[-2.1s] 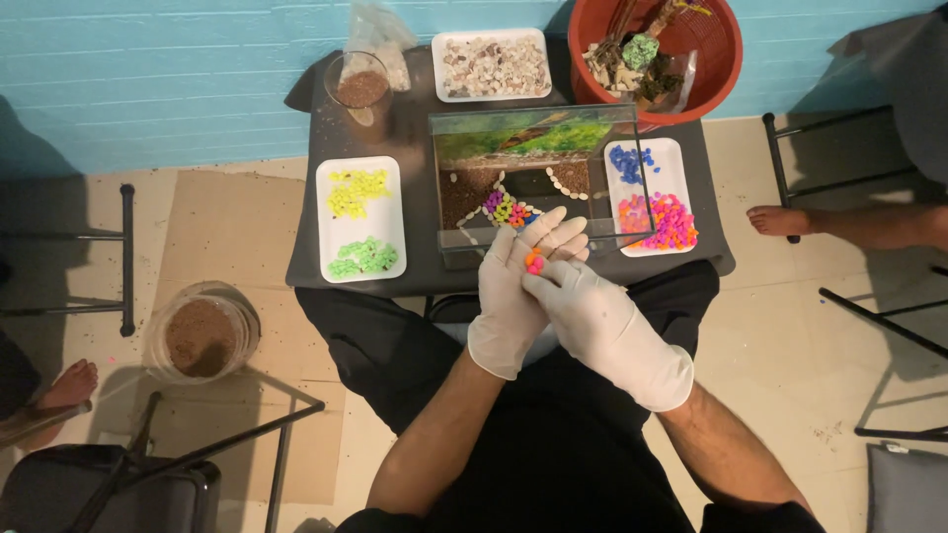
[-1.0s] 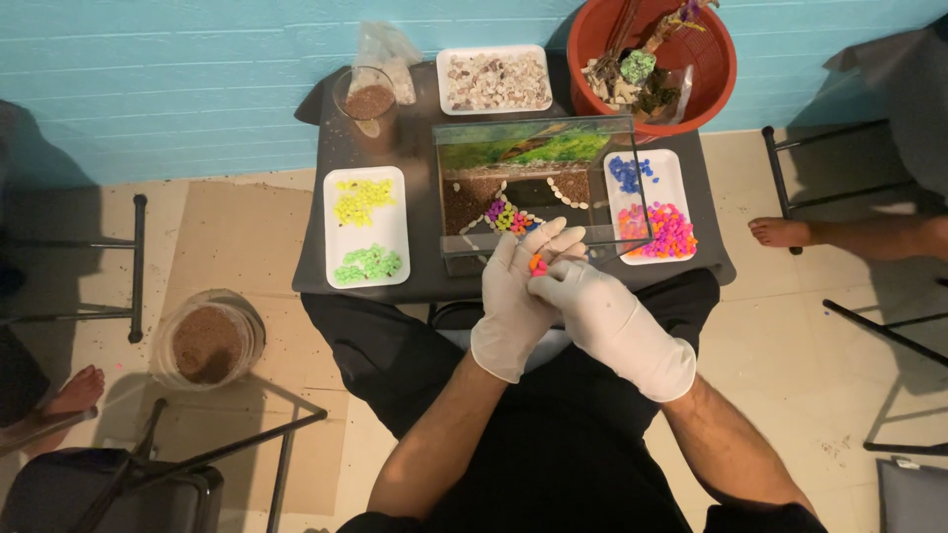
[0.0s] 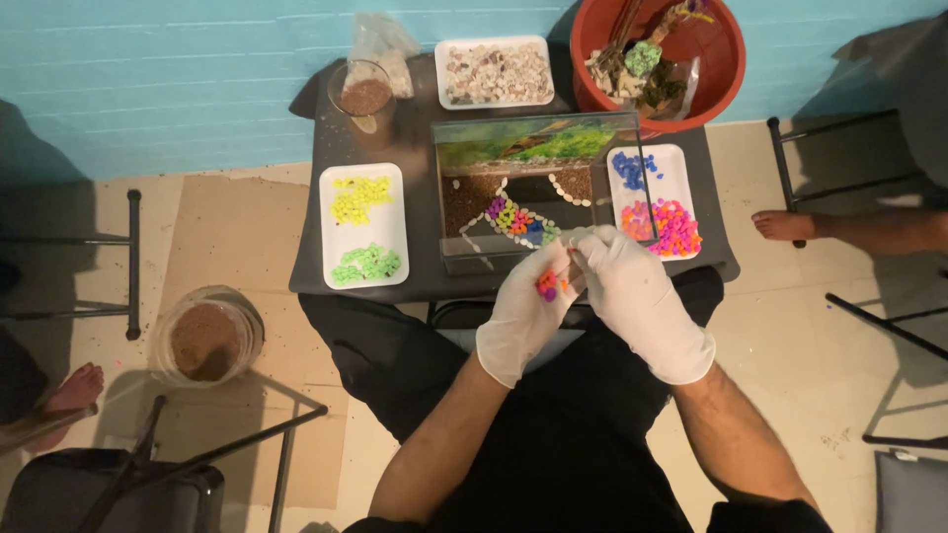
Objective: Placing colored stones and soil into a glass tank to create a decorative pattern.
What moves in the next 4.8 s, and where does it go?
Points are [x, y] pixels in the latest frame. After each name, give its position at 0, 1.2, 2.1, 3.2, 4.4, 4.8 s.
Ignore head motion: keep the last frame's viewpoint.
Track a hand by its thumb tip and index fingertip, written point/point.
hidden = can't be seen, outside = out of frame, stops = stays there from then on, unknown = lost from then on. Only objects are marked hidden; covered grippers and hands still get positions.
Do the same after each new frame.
handful of pink and orange pebbles: [550, 284] [479, 183] hidden hidden hidden hidden
left hand: [564, 251]/[570, 251] [474, 142]/[483, 175] [480, 147]/[467, 182] stops
right hand: [580, 261]/[576, 260] [560, 179]/[555, 174] [572, 245]/[578, 249] [573, 249]/[574, 252] [583, 252]/[585, 242] [582, 256]/[586, 240]

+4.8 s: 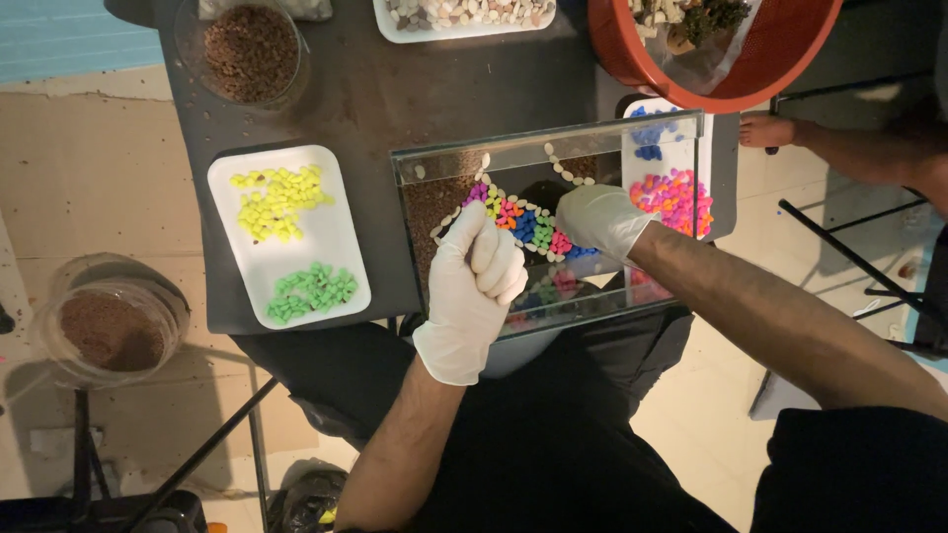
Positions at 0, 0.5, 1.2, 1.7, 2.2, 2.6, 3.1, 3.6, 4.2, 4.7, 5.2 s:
left hand: [478, 206]/[472, 274] [477, 206]/[471, 273] [475, 208]/[473, 272] [473, 208]/[471, 273] [478, 213]/[481, 276] [502, 219]/[532, 253] [618, 265]/[635, 287] [689, 334]/[680, 346] [656, 311]/[622, 280] [721, 370]/[688, 376] [736, 395]/[698, 413]
right hand: [577, 238]/[580, 212] [567, 235]/[576, 218] [569, 248]/[581, 219] [561, 223]/[570, 215] [554, 194]/[560, 191] [574, 228]/[552, 205] [640, 259]/[590, 262] [702, 293]/[650, 302] [708, 255]/[682, 271] [670, 260]/[652, 282] [664, 282]/[649, 313]

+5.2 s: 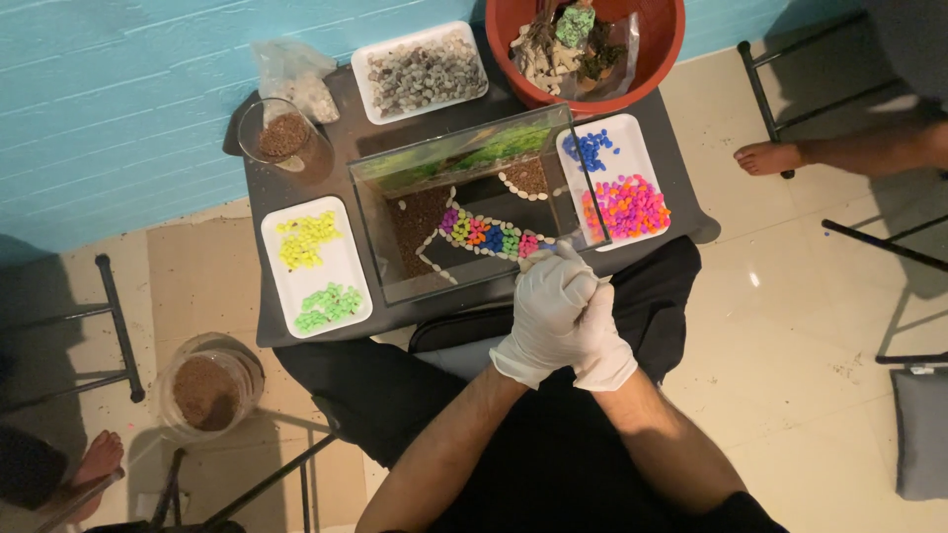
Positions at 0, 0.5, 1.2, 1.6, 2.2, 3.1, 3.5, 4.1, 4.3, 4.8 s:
left hand: [601, 274]/[582, 301] [629, 294]/[593, 325] [503, 220]/[492, 253] [501, 220]/[491, 255] [501, 220]/[493, 254] [503, 222]/[495, 253] [504, 223]/[495, 253] [504, 223]/[495, 252] [503, 220]/[495, 251] [496, 219]/[493, 247]
right hand: [590, 240]/[585, 270] [588, 232]/[588, 278] [636, 199]/[634, 213] [629, 207]/[619, 200] [631, 199]/[627, 188] [614, 201]/[604, 182] [608, 201]/[597, 186] [592, 209]/[585, 199] [596, 214]/[586, 204] [627, 192]/[604, 181]

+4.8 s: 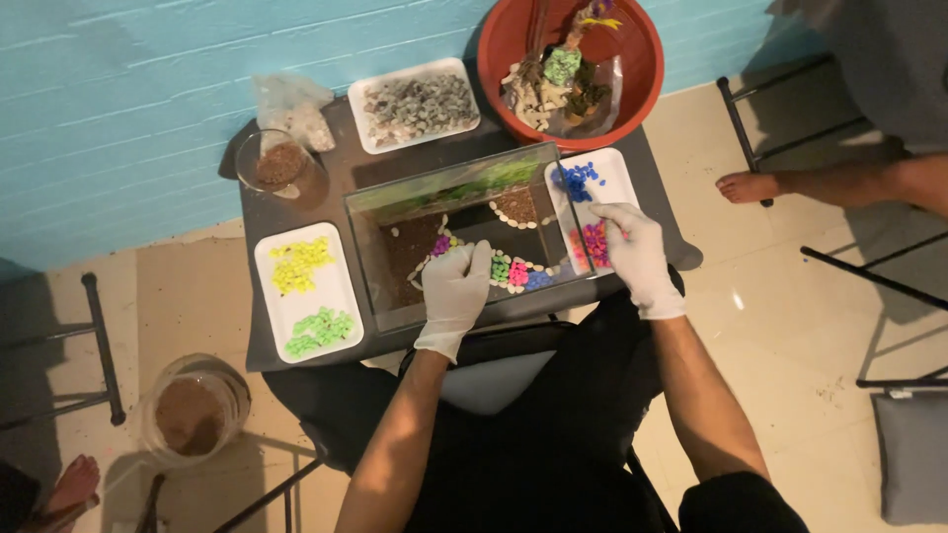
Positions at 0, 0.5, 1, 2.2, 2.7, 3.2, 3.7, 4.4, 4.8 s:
small white pebble: [394, 231] [394, 231] [394, 231] [394, 231] [394, 231] [394, 231] hidden hidden [438, 226]
left hand: [484, 247]/[481, 274] [376, 242]/[382, 241] [276, 174]/[279, 170] [294, 141]/[296, 157] [295, 142]/[303, 157] [296, 139]/[298, 157] [294, 137]/[300, 155] stops
right hand: [610, 223]/[588, 212] [530, 259]/[512, 245] [493, 251]/[485, 236] [493, 241]/[492, 233] [493, 241]/[494, 240] [438, 229]/[433, 223] [404, 224]/[394, 221] [419, 220]/[389, 213] [447, 225]/[442, 227]

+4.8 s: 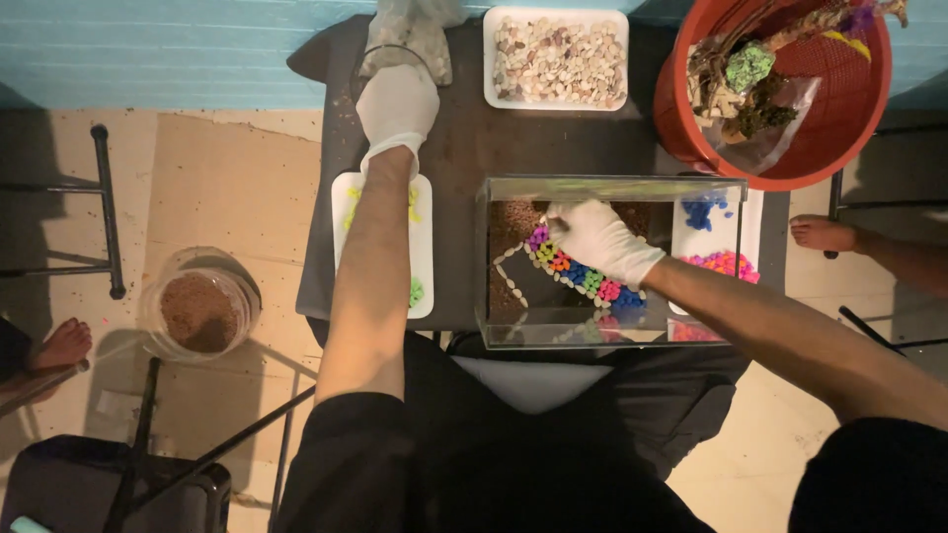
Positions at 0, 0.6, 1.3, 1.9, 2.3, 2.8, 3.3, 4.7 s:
small white pebble: [544, 221] [530, 247] [531, 248] [565, 225] [652, 256] [672, 262] [682, 267] [705, 245]
handful of brown soil: hidden hidden hidden hidden hidden hidden [585, 218] [763, 269]
left hand: [415, 71]/[420, 91] [417, 70]/[423, 90] [419, 71]/[424, 89] [418, 71]/[423, 92] [412, 72]/[417, 88] [410, 38]/[411, 64] [479, 112]/[462, 132] [624, 252]/[615, 268]
right hand: [557, 225]/[547, 222] [534, 252]/[554, 263] [538, 256]/[545, 261] [568, 227]/[567, 226] [655, 263]/[652, 263] [675, 269]/[676, 278] [682, 272]/[681, 279] [713, 254]/[707, 256]

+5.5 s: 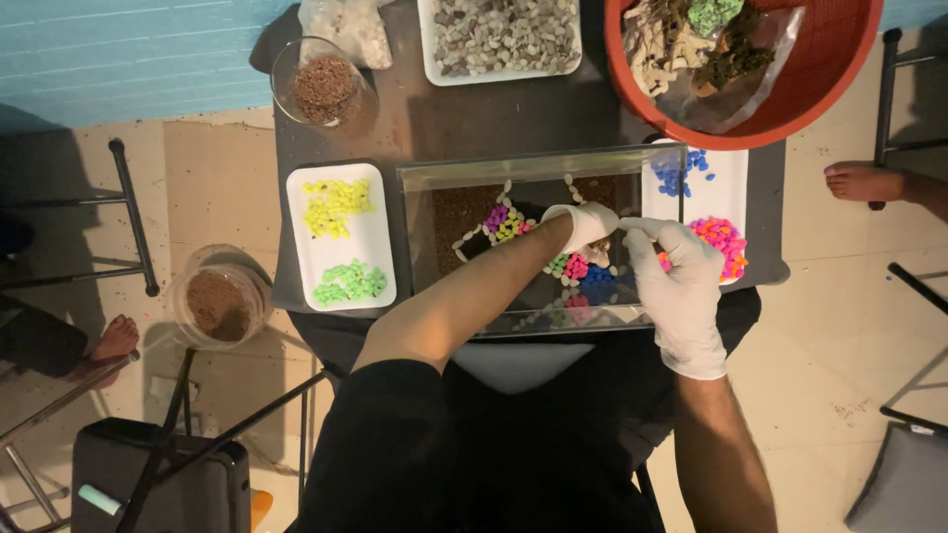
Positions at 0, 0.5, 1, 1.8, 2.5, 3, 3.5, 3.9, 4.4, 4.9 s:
small white pebble: [622, 224] [625, 228] [628, 237] [624, 238] [631, 230] [635, 225] [645, 221] [638, 223] [637, 219] [634, 201]
left hand: [624, 237]/[612, 247] [627, 238]/[610, 240] [633, 243]/[614, 232] [621, 245]/[609, 214] [601, 235]/[606, 194] [616, 221]/[601, 164] [636, 216]/[622, 216] [530, 170]/[536, 149] [326, 55]/[334, 47] [374, 71]/[364, 64]
right hand: [634, 231]/[623, 225] [636, 233]/[626, 241] [637, 242]/[626, 251] [634, 244]/[622, 252] [640, 232]/[627, 237] [645, 225]/[632, 233] [656, 223]/[643, 230] [653, 225]/[639, 231] [649, 222]/[636, 227] [646, 211]/[637, 208]

